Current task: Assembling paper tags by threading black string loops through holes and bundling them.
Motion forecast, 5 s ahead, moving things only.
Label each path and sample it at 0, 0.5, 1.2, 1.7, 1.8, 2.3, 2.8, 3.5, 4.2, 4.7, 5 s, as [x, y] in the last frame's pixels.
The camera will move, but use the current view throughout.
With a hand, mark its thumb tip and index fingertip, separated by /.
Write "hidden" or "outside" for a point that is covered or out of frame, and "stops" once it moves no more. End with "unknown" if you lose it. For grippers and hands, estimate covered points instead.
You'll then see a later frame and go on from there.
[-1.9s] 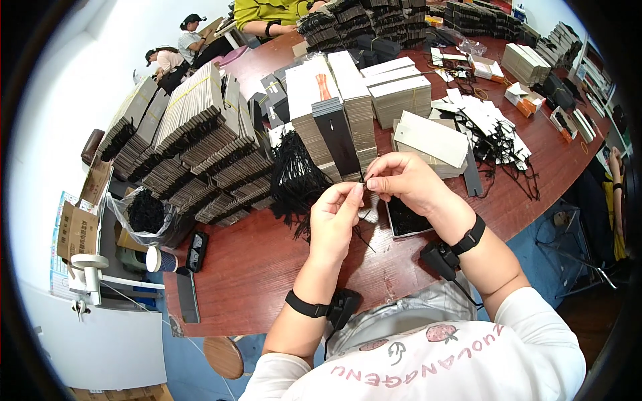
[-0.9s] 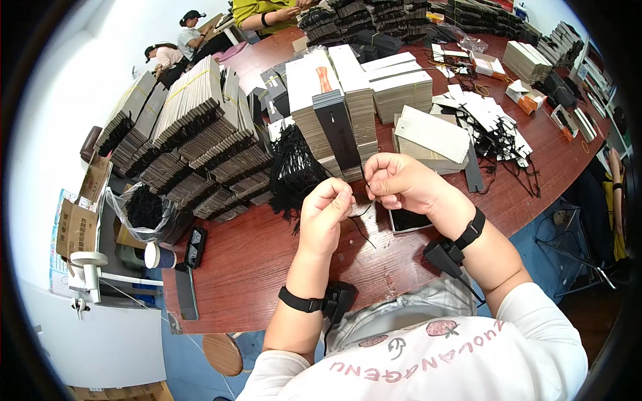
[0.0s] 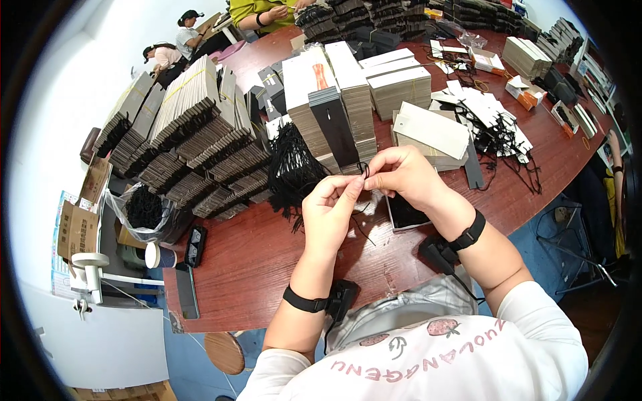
black string loop: [364, 172] [355, 173] [360, 179] [363, 178] [363, 179] [366, 173] [365, 173] [369, 170] [361, 173] [350, 179] [350, 183]
left hand: [359, 182]/[361, 177] [350, 183]/[351, 181] [354, 186]/[353, 182] [358, 188]/[357, 181] [360, 189]/[358, 182] [364, 193]/[363, 183] [358, 187]/[357, 177] [351, 186]/[353, 183] [350, 183]/[353, 177] [343, 183]/[344, 183] [345, 185]/[345, 186]
right hand: [366, 181]/[368, 179] [362, 176]/[363, 176] [368, 175]/[368, 175] [368, 174]/[374, 174] [368, 173]/[373, 174] [370, 176]/[379, 175] [368, 176]/[379, 174] [367, 181]/[377, 179] [366, 177]/[371, 175] [373, 173]/[370, 161] [366, 188]/[354, 172]

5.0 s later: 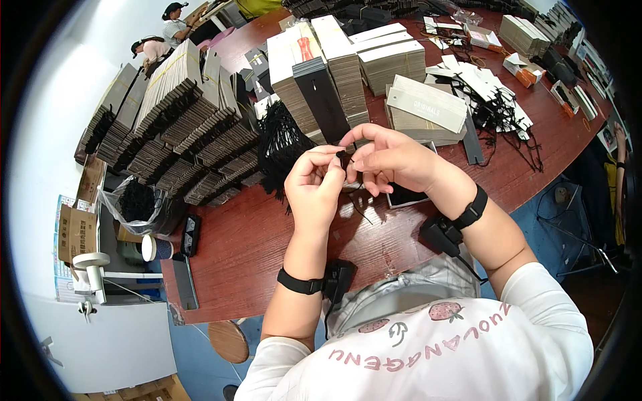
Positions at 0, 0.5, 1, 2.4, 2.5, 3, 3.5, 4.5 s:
black string loop: [343, 158] [347, 155] [346, 153] [350, 161] [350, 158] [359, 156] [351, 174] [357, 144]
beige paper tag: [427, 103] [427, 103] [427, 103] [427, 103] [427, 103] [427, 103] [427, 103] [414, 94]
left hand: [338, 161]/[338, 161] [342, 161]/[340, 158] [345, 161]/[344, 157] [335, 157]/[340, 158] [342, 159]/[344, 153] [356, 171]/[356, 155] [347, 176]/[357, 169] [348, 157]/[357, 166]
right hand: [360, 162]/[348, 147] [358, 152]/[355, 153] [357, 152]/[354, 152] [359, 155]/[359, 152] [360, 154]/[361, 151] [366, 150]/[368, 144] [363, 178]/[364, 167] [401, 117]/[409, 103]

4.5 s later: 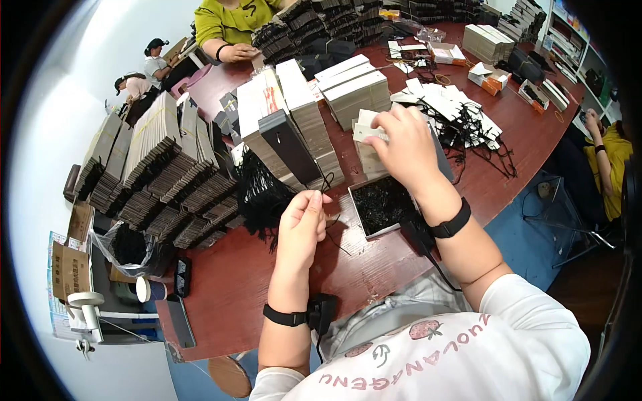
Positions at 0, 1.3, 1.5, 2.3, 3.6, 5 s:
black string loop: [326, 183] [288, 180] [279, 178] [283, 177] [285, 174] [281, 195]
beige paper tag: [377, 126] [295, 160] [299, 158] [295, 156] [292, 158] [299, 195]
black paper tag: [294, 153] hidden hidden [285, 169] [300, 152] [307, 187]
left hand: [319, 197]/[329, 203] [287, 190]/[296, 186] [280, 190]/[287, 184] [294, 185]/[282, 170] [311, 199]/[294, 181] [285, 206]/[297, 204]
right hand: [367, 151]/[373, 137] [302, 160]/[310, 151] [306, 158]/[314, 154] [309, 171]/[318, 165] [307, 177]/[323, 178] [335, 192]/[321, 174]

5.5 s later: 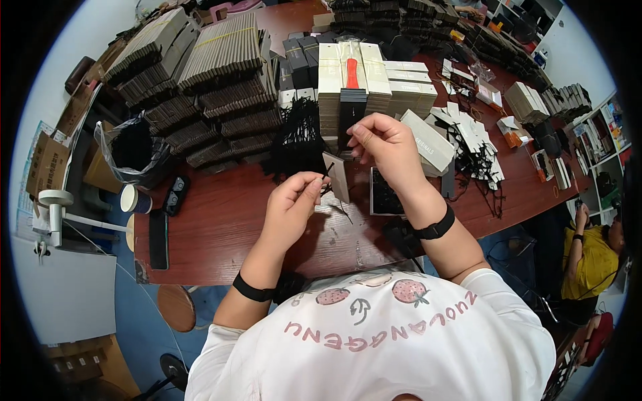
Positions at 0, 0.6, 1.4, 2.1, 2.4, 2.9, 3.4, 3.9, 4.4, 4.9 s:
black string loop: [332, 165] [366, 149] [354, 183] [354, 199] [413, 182] [479, 163] hidden hidden hidden hidden
beige paper tag: [337, 177] [345, 185] [361, 197] [359, 196] [365, 200] [472, 124] [461, 127] hidden hidden hidden
black paper tag: [343, 167] [335, 186] hidden hidden hidden hidden hidden hidden hidden hidden
black string loop: [341, 210] [341, 210] hidden hidden hidden [345, 209] [354, 185] [334, 205] [340, 189] [344, 190]
left hand: [318, 184]/[327, 182] [310, 192]/[311, 185] [357, 212]/[352, 187] [351, 210]/[355, 185] [356, 214]/[359, 186] [340, 217]/[342, 203] [344, 182]/[344, 182] [329, 185]/[345, 197] [320, 176]/[331, 179] [340, 207]/[346, 203]
right hand: [352, 129]/[349, 134] [382, 148]/[374, 127] [364, 178]/[355, 183] [358, 194]/[374, 208] [358, 206]/[367, 199] [488, 147]/[483, 152] [368, 187]/[360, 170] [351, 244]/[345, 240] [354, 201]/[349, 200] [350, 184]/[346, 188]

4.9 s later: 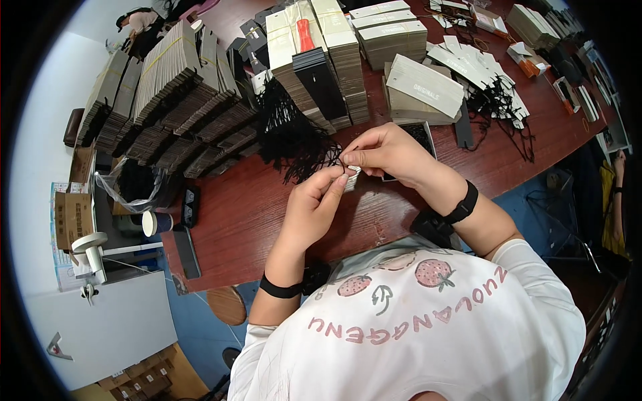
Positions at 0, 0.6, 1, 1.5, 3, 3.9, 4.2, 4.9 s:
black string loop: [343, 163] [341, 157] [361, 140] [365, 144] [364, 138] [363, 170] [357, 146] [363, 145]
small black safety pin: hidden hidden hidden hidden [364, 135] [364, 168] [365, 157] hidden
left hand: [343, 182]/[350, 176] [339, 171]/[336, 154] [362, 145]/[371, 142] [358, 148]/[364, 149] [357, 147]/[362, 147] [358, 162]/[360, 164] [345, 140]/[338, 142] [360, 151]/[362, 152]
right hand: [346, 156]/[345, 160] [350, 160]/[348, 157] [366, 142]/[368, 136] [401, 164]/[403, 160] [367, 139]/[363, 135] [366, 173]/[367, 171] [369, 156]/[371, 156] [368, 154]/[371, 155]

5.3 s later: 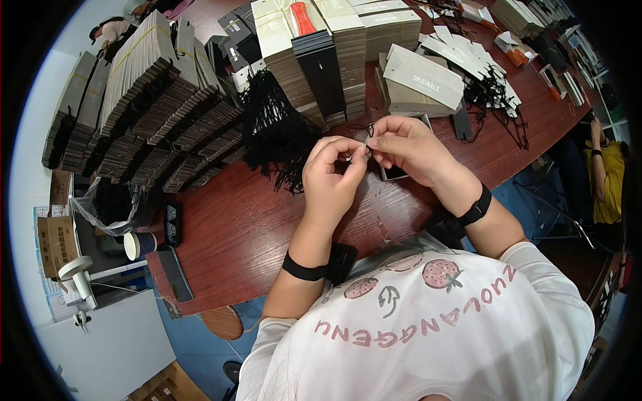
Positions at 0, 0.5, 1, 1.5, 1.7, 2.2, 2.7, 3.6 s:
black string loop: [369, 135] [371, 137] [366, 134] [366, 135] [365, 130] [363, 143] [365, 148] [363, 151]
right hand: [372, 141]/[371, 140] [376, 145]/[379, 141] [376, 148]/[380, 143] [373, 139]/[377, 133] [379, 131]/[378, 129] [370, 145]/[363, 132] [373, 151]/[371, 147] [376, 153]/[373, 149]

